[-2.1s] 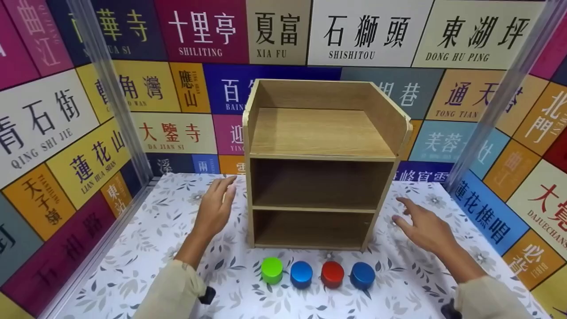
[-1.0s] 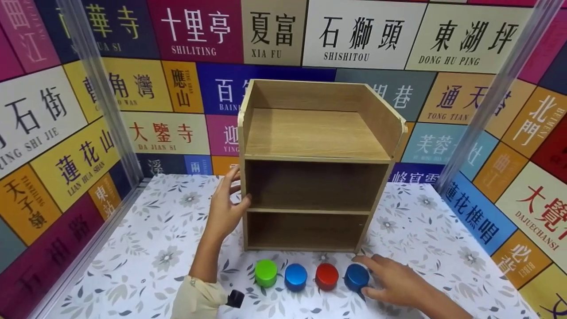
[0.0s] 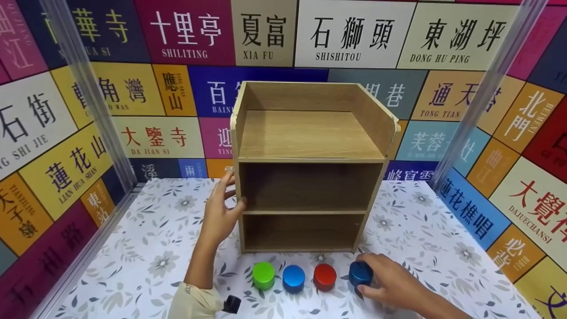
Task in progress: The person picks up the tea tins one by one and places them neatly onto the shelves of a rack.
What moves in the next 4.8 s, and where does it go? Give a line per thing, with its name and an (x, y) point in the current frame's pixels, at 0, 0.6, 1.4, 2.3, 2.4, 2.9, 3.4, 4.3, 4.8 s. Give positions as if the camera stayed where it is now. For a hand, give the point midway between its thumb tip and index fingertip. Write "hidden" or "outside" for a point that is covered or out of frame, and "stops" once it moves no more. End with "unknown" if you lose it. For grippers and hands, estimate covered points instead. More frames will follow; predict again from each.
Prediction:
blue tea tin: (361, 274) (362, 259) (368, 234) (370, 218) (370, 216) (372, 205) (374, 191) (374, 167) (370, 154)
right hand: (359, 270) (361, 254) (367, 229) (371, 214) (371, 212) (373, 200) (375, 186) (375, 162) (371, 149)

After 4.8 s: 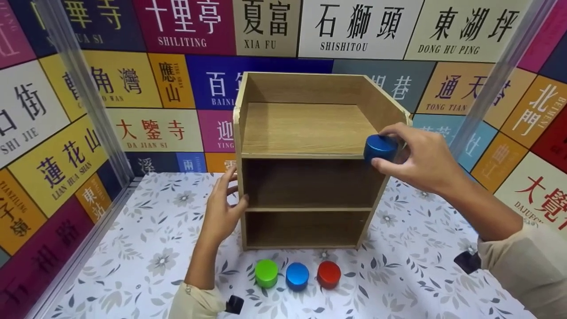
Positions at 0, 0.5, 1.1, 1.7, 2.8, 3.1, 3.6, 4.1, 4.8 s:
blue tea tin: (380, 150) (375, 147) (372, 142) stops
right hand: (382, 144) (377, 141) (371, 134) (377, 128) (375, 181) (359, 213) (339, 243) (331, 267) (327, 273)

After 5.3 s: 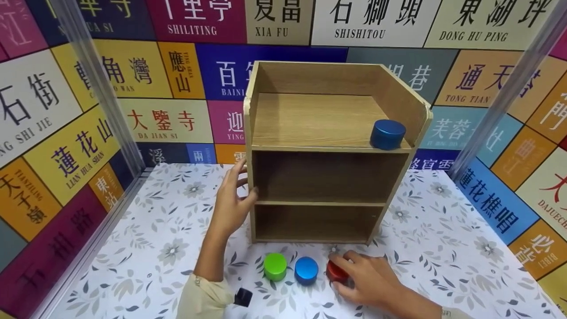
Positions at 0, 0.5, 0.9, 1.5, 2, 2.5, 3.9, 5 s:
red tea tin: (337, 270) (337, 268) (338, 264) (343, 257) (347, 240) (351, 231) (356, 204) (356, 172)
right hand: (336, 268) (336, 267) (338, 263) (342, 253) (346, 236) (348, 230) (353, 198) (353, 164)

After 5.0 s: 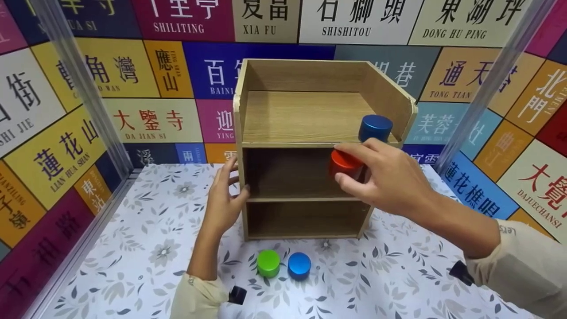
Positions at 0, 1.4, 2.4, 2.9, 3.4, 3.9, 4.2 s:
red tea tin: (346, 166) (338, 131) stops
right hand: (343, 158) (336, 124) (339, 122) (338, 122) (341, 116) (355, 117) (359, 135)

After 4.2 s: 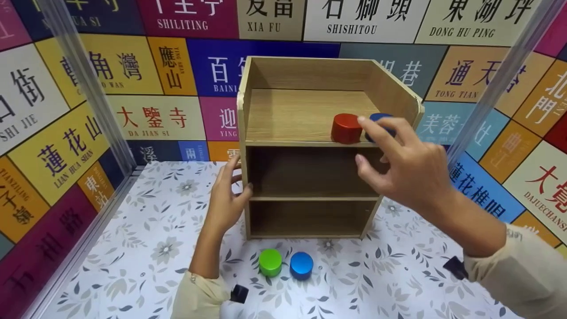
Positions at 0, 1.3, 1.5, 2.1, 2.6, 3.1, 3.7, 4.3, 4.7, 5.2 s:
blue tea tin: (301, 265) (301, 265) (301, 265) (301, 265) (300, 265) (301, 266) (303, 263) (304, 257) (307, 252) (309, 246)
right hand: (364, 134) (317, 221) (311, 232) (299, 254) (297, 259) (300, 264) (302, 260) (304, 254) (307, 250) (309, 242)

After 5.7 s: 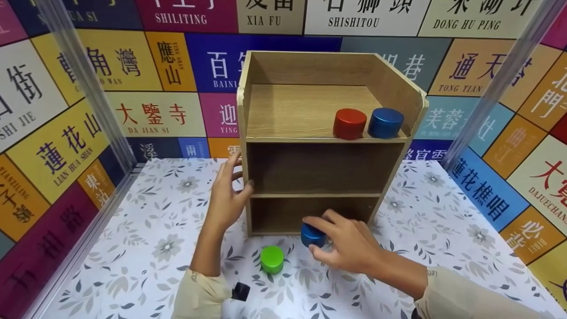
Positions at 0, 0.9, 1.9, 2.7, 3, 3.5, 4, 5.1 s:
blue tea tin: (313, 234) (315, 208) (317, 177) (311, 156) (309, 145) (308, 134) (308, 129) (308, 126)
right hand: (311, 230) (314, 202) (315, 171) (308, 148) (307, 138) (306, 127) (305, 122) (307, 119)

